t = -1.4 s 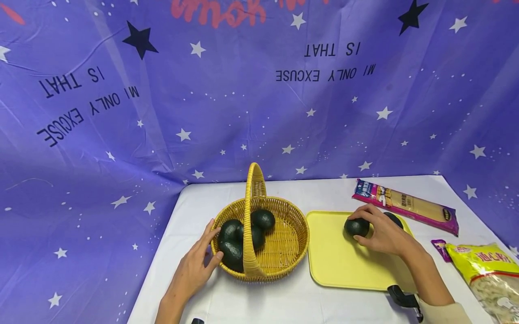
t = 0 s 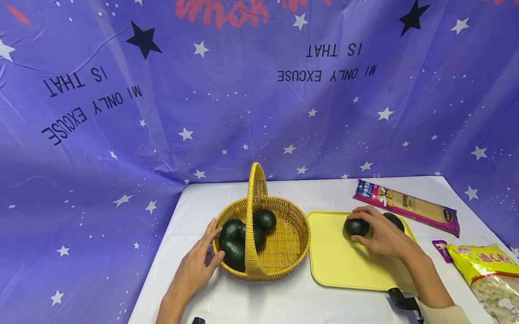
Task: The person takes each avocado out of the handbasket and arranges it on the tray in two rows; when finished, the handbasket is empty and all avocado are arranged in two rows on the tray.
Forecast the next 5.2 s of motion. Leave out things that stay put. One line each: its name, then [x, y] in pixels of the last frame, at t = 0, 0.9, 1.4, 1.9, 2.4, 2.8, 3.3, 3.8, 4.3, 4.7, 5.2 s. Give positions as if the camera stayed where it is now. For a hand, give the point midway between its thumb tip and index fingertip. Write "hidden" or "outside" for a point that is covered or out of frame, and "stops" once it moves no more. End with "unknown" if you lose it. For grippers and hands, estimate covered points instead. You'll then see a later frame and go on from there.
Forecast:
dark green avocado: [357, 227] [345, 220] stops
right hand: [351, 230] [347, 228] [344, 224] [336, 222] [328, 222] [318, 223] [308, 224] [302, 225] [294, 226] [290, 226] [285, 227]

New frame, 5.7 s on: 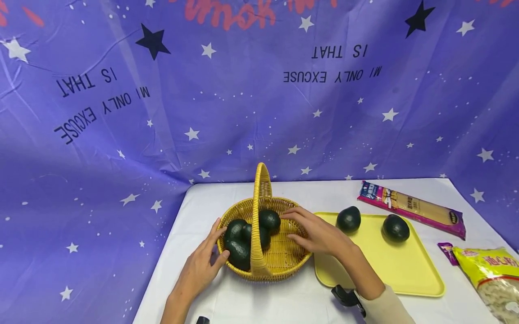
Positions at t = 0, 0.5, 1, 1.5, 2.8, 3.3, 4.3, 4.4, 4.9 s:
right hand: [283, 228] [278, 228] [276, 227] [271, 226] stops

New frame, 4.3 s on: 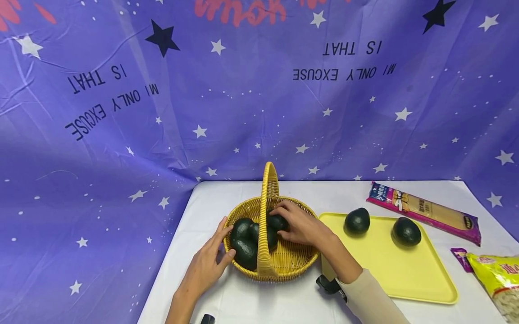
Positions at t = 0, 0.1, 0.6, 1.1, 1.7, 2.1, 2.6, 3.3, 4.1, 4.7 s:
dark green avocado: [277, 221] [278, 221] [279, 221] [279, 220] [284, 217] [286, 216] [289, 217] [296, 216] [305, 213] [315, 213]
right hand: [273, 224] [274, 224] [276, 224] [277, 225] [283, 223] [285, 222] [288, 223] [294, 223] [303, 220] [314, 219]

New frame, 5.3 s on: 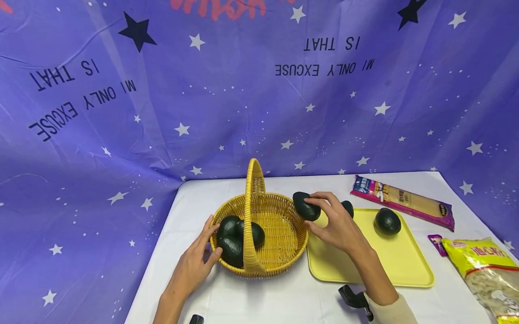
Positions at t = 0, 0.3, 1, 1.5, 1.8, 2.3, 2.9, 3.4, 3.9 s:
dark green avocado: [307, 206] [309, 207] [315, 207] [317, 209] [317, 212] [318, 216] stops
right hand: [306, 213] [307, 213] [314, 214] [315, 216] [316, 218] [316, 221] [315, 224] stops

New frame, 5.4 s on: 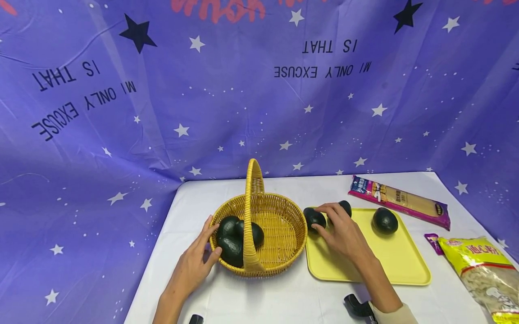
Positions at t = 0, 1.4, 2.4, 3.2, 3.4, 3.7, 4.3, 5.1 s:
right hand: [314, 219] [293, 220] [270, 227] [259, 229] [257, 230] [253, 231] [251, 231] [250, 234]

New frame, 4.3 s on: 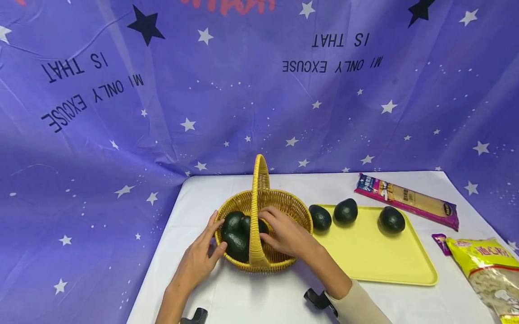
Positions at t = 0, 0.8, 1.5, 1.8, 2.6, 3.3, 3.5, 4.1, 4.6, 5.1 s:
dark green avocado: [255, 229] [256, 228] [256, 229] [257, 228] [265, 227] [270, 226] [270, 225] [278, 222] [287, 217] [291, 218]
right hand: [256, 227] [255, 230] [255, 230] [255, 231] [260, 228] [265, 227] [265, 227] [273, 224] [283, 219] [288, 220]

